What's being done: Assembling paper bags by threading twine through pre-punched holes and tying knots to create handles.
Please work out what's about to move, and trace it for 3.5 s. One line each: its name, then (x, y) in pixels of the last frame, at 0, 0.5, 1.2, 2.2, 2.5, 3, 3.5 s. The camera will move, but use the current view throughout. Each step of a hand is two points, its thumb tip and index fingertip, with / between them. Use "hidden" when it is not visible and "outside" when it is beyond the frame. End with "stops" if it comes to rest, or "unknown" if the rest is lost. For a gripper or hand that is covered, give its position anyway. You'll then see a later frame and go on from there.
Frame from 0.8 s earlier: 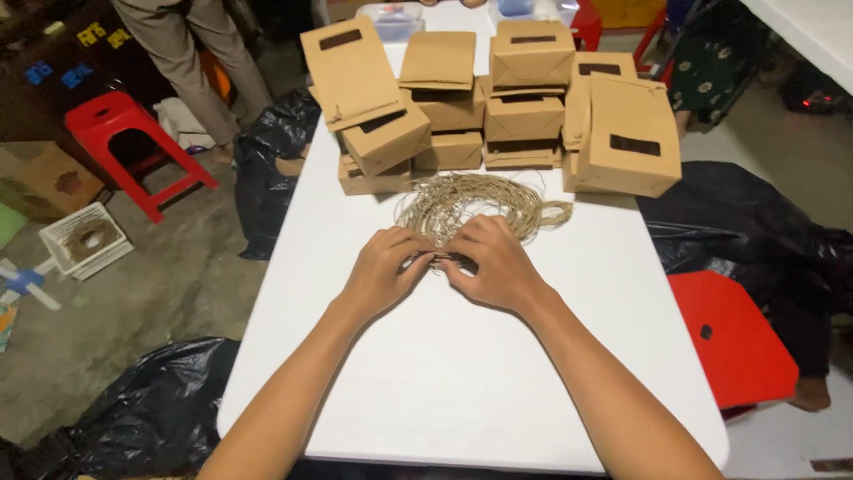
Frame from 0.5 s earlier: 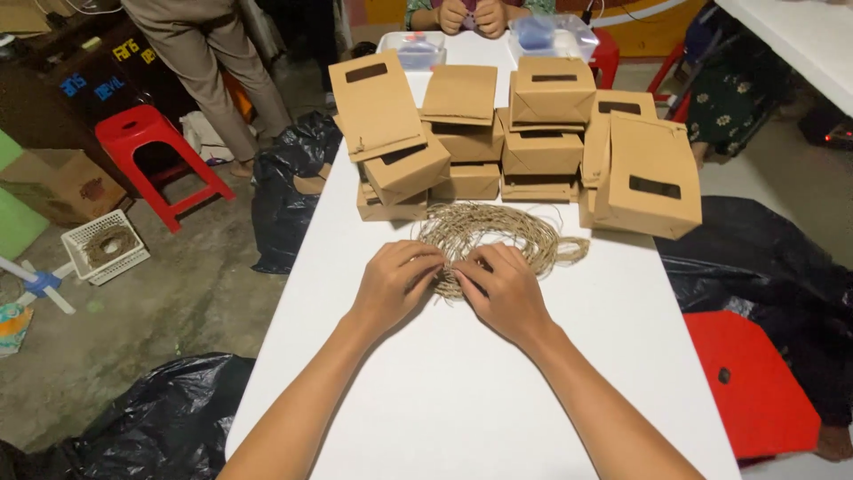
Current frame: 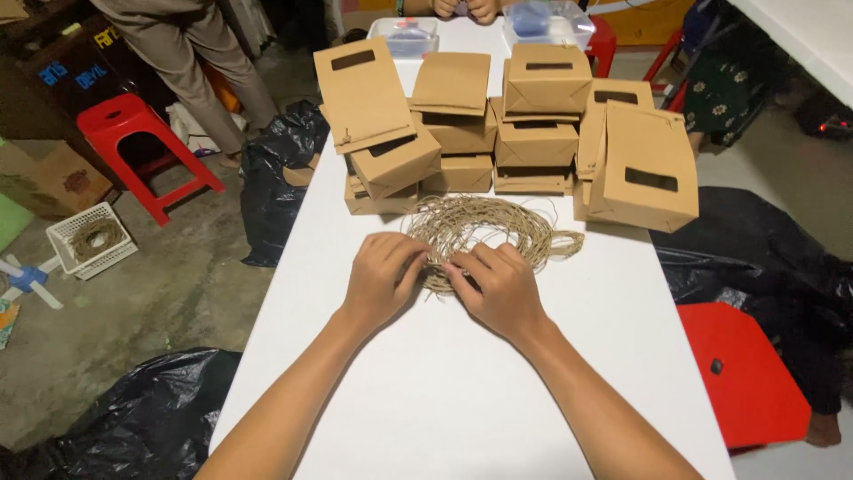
coiled bundle of twine: (482, 240) (479, 243) (499, 263) (521, 268) stops
single twine strand: hidden hidden (337, 225) (407, 254) (398, 283) (397, 289) (401, 293)
left hand: (424, 256)/(431, 250) (454, 282)/(451, 254) (211, 211)/(233, 234) (411, 272)/(400, 283) (413, 273)/(400, 288) (411, 267)/(392, 292) (410, 266)/(394, 290)
right hand: (447, 264)/(450, 262) (451, 273)/(442, 267) (532, 227)/(521, 251) (449, 291)/(428, 271) (429, 294)/(430, 255) (438, 286)/(428, 276) (423, 295)/(419, 274)

